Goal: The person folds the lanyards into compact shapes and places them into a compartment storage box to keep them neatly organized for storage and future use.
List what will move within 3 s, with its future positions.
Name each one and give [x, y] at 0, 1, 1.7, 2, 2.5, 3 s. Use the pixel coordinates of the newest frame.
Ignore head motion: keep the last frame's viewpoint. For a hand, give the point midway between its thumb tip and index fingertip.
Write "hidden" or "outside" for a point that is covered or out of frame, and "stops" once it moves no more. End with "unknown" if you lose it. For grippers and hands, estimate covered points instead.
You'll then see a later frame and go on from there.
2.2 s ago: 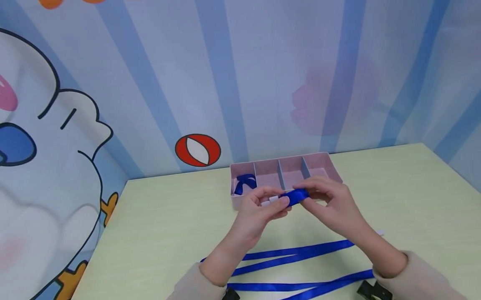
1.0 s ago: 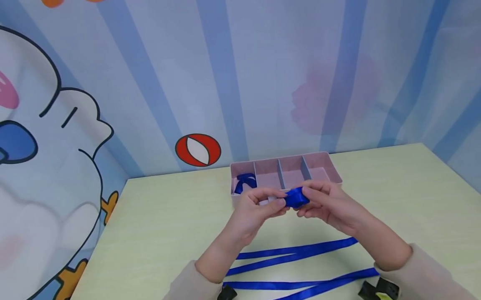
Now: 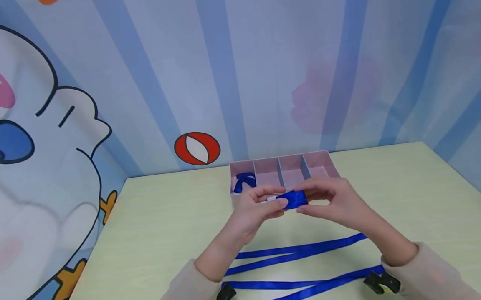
blue lanyard with white clip: [293, 199] [289, 197] [286, 189] [277, 180] [274, 174] [273, 172]
left hand: [282, 192] [280, 194] [276, 186] [269, 178] [265, 173] [265, 171]
right hand: [292, 196] [291, 190] [291, 180] [308, 167] [325, 155] [324, 158]

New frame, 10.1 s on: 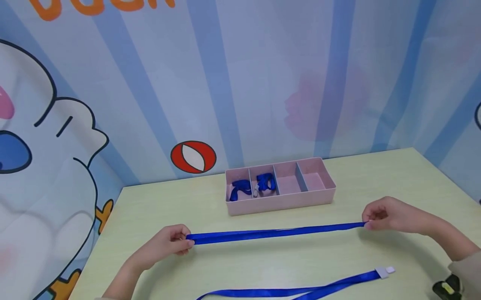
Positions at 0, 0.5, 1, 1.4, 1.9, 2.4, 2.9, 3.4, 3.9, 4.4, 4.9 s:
blue lanyard with white clip: [278, 232] [276, 227] [278, 225] [279, 217] [280, 208] [283, 207] [282, 214] [281, 223] [283, 229] [283, 232] [285, 229]
left hand: [197, 235] [193, 223] [194, 223] [193, 219] [192, 210] [202, 200] [209, 197] [226, 191] [248, 191] [265, 195] [274, 200]
right hand: [355, 221] [353, 216] [356, 210] [356, 202] [359, 189] [356, 179] [346, 174] [328, 176] [310, 182] [291, 192] [281, 200]

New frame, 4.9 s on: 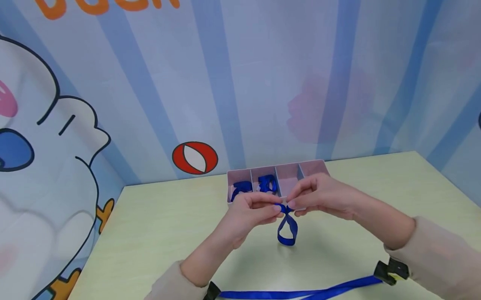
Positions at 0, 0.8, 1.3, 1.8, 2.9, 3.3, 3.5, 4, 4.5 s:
blue lanyard with white clip: [287, 229] [292, 232] [288, 223] [287, 203] [285, 204] [302, 197] [302, 192] [310, 189] [299, 199]
left hand: [277, 200] [278, 203] [272, 196] [264, 186] [241, 181] [247, 189] [249, 191] [258, 196] [248, 197]
right hand: [284, 200] [279, 190] [280, 194] [282, 202] [319, 212] [349, 197] [339, 186] [345, 167] [331, 188]

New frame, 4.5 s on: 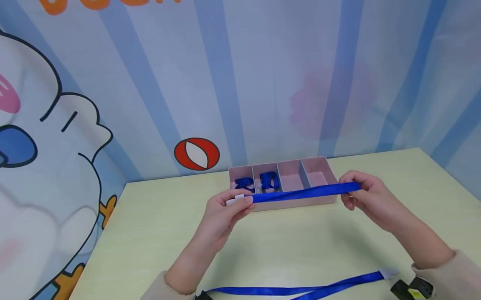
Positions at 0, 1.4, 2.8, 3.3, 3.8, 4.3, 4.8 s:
blue lanyard with white clip: [301, 194] [294, 196] [293, 210] [292, 210] [289, 208] [296, 212] [300, 205]
left hand: [250, 192] [251, 194] [280, 200] [284, 201] [285, 199] [283, 204] [277, 199]
right hand: [333, 183] [329, 183] [295, 197] [287, 198] [287, 200] [288, 207] [304, 200]

